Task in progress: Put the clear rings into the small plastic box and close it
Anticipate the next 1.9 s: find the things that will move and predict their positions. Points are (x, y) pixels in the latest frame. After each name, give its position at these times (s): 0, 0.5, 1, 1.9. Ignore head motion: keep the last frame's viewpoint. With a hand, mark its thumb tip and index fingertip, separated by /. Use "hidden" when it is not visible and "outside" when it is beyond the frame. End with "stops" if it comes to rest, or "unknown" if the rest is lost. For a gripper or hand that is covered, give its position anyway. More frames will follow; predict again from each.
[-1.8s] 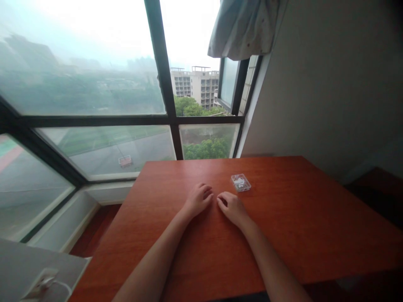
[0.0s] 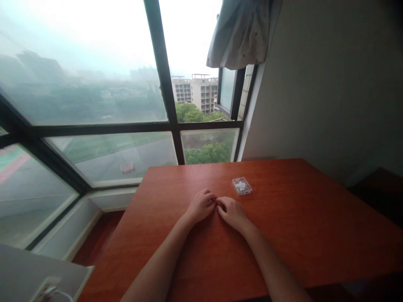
right hand: (220, 207)/(215, 205) (219, 207)/(215, 204) (219, 207)/(215, 204) (230, 188)/(229, 187)

